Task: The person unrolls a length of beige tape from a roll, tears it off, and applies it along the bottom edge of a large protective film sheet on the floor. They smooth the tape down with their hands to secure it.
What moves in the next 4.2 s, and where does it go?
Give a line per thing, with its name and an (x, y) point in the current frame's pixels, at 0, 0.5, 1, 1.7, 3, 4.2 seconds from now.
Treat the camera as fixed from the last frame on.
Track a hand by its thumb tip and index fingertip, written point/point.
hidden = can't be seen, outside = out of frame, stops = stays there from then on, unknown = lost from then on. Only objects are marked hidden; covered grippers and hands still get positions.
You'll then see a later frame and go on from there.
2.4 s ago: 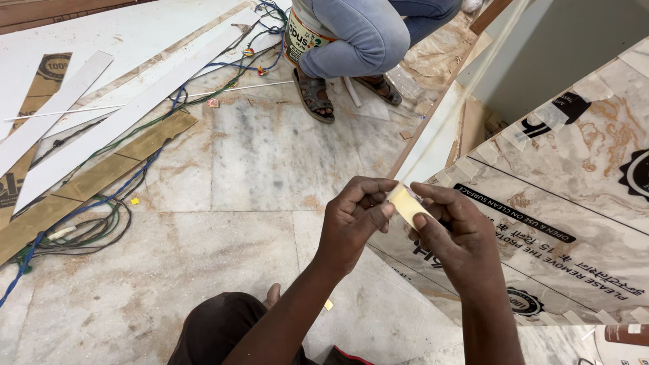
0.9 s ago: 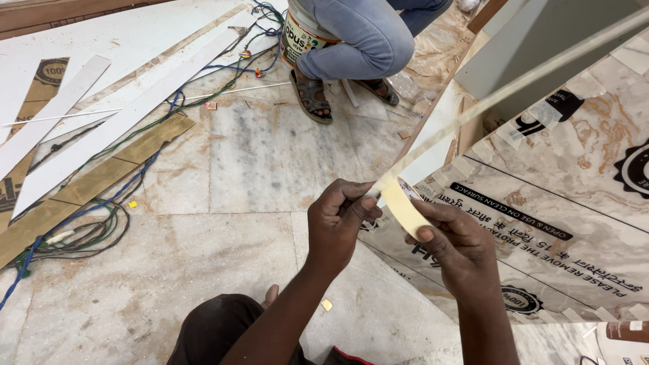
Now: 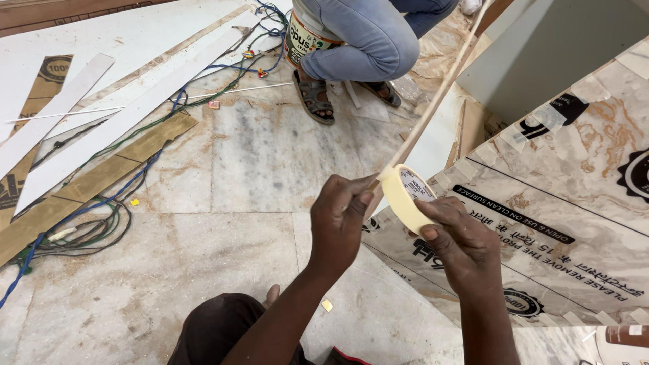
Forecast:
roll of beige masking tape: (410, 200) (411, 211) (406, 199) (405, 212) (397, 218) (391, 229)
long thin tape-wrapped strip: (443, 89) (444, 89) (422, 87) (450, 88) (450, 90) (505, 114)
left hand: (368, 191)/(375, 179) (359, 190)/(366, 184) (377, 197)/(376, 179) (360, 186)/(366, 181) stops
right hand: (425, 230)/(421, 205) (436, 239)/(429, 215) (424, 235)/(420, 213) (431, 245)/(430, 229) (421, 251)/(412, 237) (411, 218)/(399, 197)

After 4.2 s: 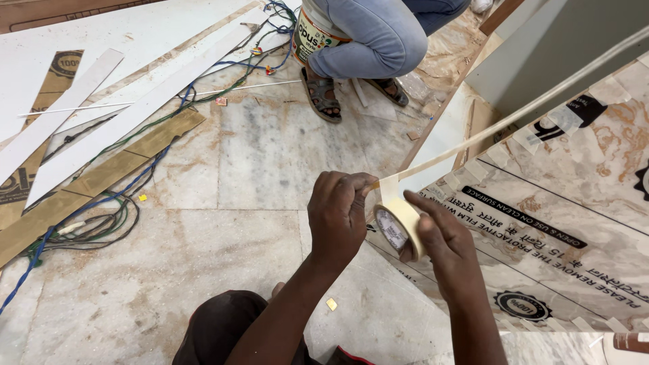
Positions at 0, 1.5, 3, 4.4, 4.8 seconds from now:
roll of beige masking tape: (399, 229) (382, 216) (363, 195) (316, 262) (331, 303)
long thin tape-wrapped strip: (520, 115) (512, 95) (467, 82) (346, 111) (555, 208)
left hand: (365, 186)/(370, 179) (352, 178)/(356, 176) (336, 173)/(342, 169) (278, 280)/(288, 267) (298, 312)/(299, 291)
right hand: (420, 219)/(407, 198) (383, 202)/(381, 193) (360, 187)/(367, 173) (303, 290)/(313, 266) (305, 324)/(328, 304)

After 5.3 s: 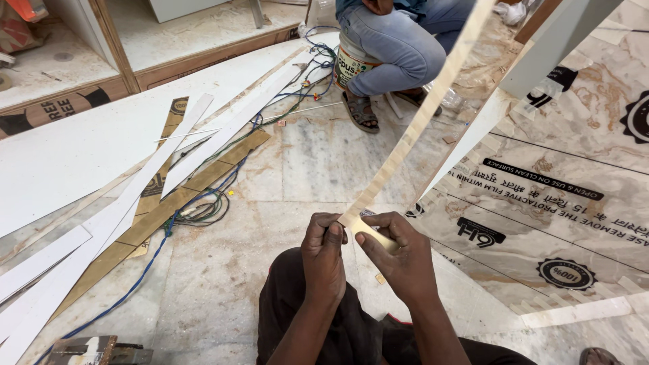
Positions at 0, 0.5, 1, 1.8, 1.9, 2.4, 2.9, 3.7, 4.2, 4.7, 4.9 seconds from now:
roll of beige masking tape: (373, 234) (385, 228) (387, 215) (383, 213) (381, 213) (382, 207) (383, 209) (379, 206) (382, 212) stops
long thin tape-wrapped strip: (431, 103) (422, 98) (400, 88) (356, 97) (360, 97) (355, 98) (356, 103) (359, 97) (350, 99) (347, 97) (359, 94)
left hand: (336, 225)/(343, 219) (348, 217)/(357, 215) (365, 217)/(361, 198) (343, 210)/(351, 204) (344, 211)/(352, 202) (357, 219)/(352, 200) (344, 210)/(348, 204) (349, 212)/(350, 200) (341, 208)/(347, 199) (350, 216)/(353, 190) (348, 214)/(348, 196)
right hand: (359, 237)/(366, 223) (370, 229)/(372, 209) (374, 220)/(375, 197) (378, 231)/(380, 213) (378, 230)/(377, 213) (376, 229)/(377, 210) (385, 228)/(383, 211) (382, 235)/(379, 214) (400, 234)/(393, 219) (404, 235)/(397, 218) (397, 242)/(389, 223)

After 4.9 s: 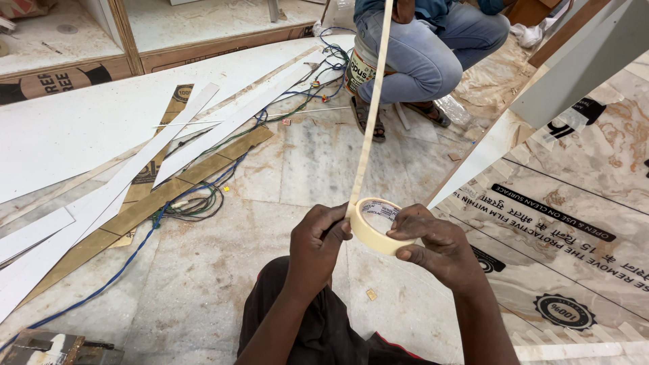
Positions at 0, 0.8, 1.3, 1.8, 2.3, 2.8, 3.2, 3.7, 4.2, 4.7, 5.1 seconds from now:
roll of beige masking tape: (382, 225) (389, 233) (378, 232) (387, 238) (390, 245) (397, 236) (390, 238) (387, 232) (386, 242) (366, 218) (383, 228)
long thin tape-wrapped strip: (375, 99) (409, 95) (352, 98) (384, 97) (421, 92) (410, 94) (426, 96) (470, 92) (448, 94) (447, 99) (375, 107)
left hand: (350, 224)/(351, 205) (349, 218)/(357, 206) (349, 222)/(354, 209) (345, 220)/(352, 210) (342, 214)/(348, 206) (344, 220)/(352, 209) (341, 217)/(348, 206) (344, 222)/(351, 211) (340, 220)/(347, 210) (345, 231)/(346, 214) (343, 242)/(355, 230)
right hand: (399, 259)/(393, 238) (421, 262)/(413, 244) (398, 266)/(391, 247) (416, 271)/(406, 253) (423, 279)/(413, 271) (422, 253)/(401, 233) (401, 240)/(389, 210) (383, 234)/(373, 210) (374, 227)/(375, 224) (369, 225)/(366, 220) (363, 229)/(363, 220)

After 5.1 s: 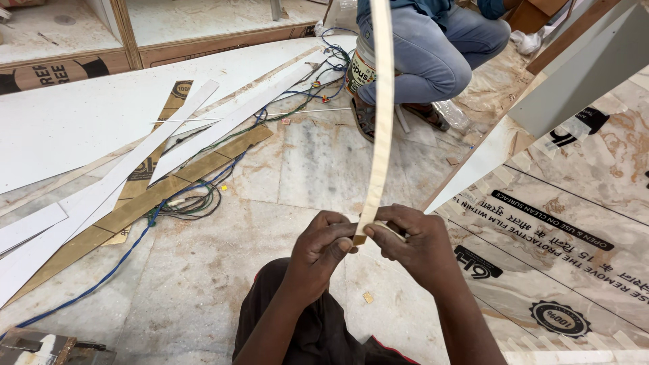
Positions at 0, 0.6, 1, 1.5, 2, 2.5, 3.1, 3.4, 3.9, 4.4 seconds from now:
roll of beige masking tape: (387, 230) (384, 235) (384, 235) (405, 216) (399, 208) (372, 228) (373, 250) (414, 240) (436, 204) (389, 219)
long thin tape-wrapped strip: (384, 106) (369, 112) (341, 113) (292, 105) (308, 95) (218, 105) (203, 105) (201, 105) (268, 101) (230, 104)
left hand: (347, 243)/(360, 231) (349, 236)/(346, 223) (353, 239)/(351, 233) (371, 226)/(371, 220) (387, 218)/(387, 207) (370, 207)/(367, 198) (357, 204)/(353, 197) (365, 208)/(362, 199) (389, 225)/(387, 213) (377, 206)/(375, 199)
right hand: (368, 230)/(367, 221) (363, 237)/(364, 225) (374, 250)/(372, 224) (409, 224)/(410, 212) (395, 231)/(422, 195) (378, 242)/(376, 233) (407, 255)/(398, 235) (468, 270)/(466, 229) (465, 224)/(472, 182) (373, 245)/(421, 196)

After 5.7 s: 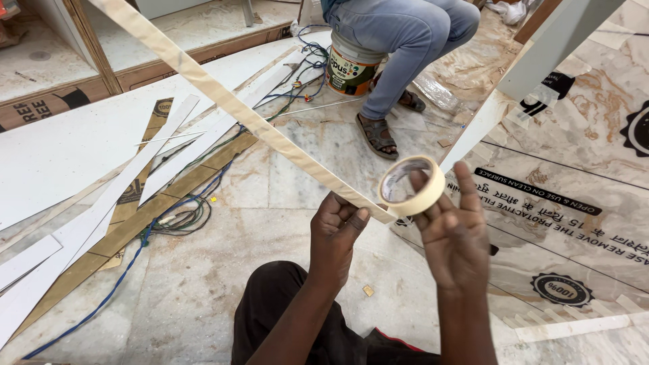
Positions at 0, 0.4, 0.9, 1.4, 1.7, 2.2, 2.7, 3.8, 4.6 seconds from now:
roll of beige masking tape: (412, 186) (388, 193) (363, 230) (379, 242) (418, 218) (411, 211) (377, 227) (372, 278) (357, 269)
long thin tape-wrapped strip: (235, 107) (249, 108) (262, 114) (211, 116) (276, 106) (288, 127) (354, 112) (392, 153) (295, 131)
left hand: (367, 211)/(364, 192) (366, 197)/(363, 189) (356, 197)/(353, 194) (358, 201)/(356, 191) (363, 208)/(361, 202) (363, 216)/(360, 200) (360, 227)/(352, 203) (366, 255)/(354, 231) (347, 247)/(338, 222)
right hand: (447, 215)/(456, 164) (363, 234)/(391, 198) (372, 237)/(361, 233) (403, 250)/(390, 235) (461, 232)/(446, 210) (433, 221)/(442, 195) (403, 227)/(414, 214) (368, 259)/(366, 260) (361, 258)/(354, 248)

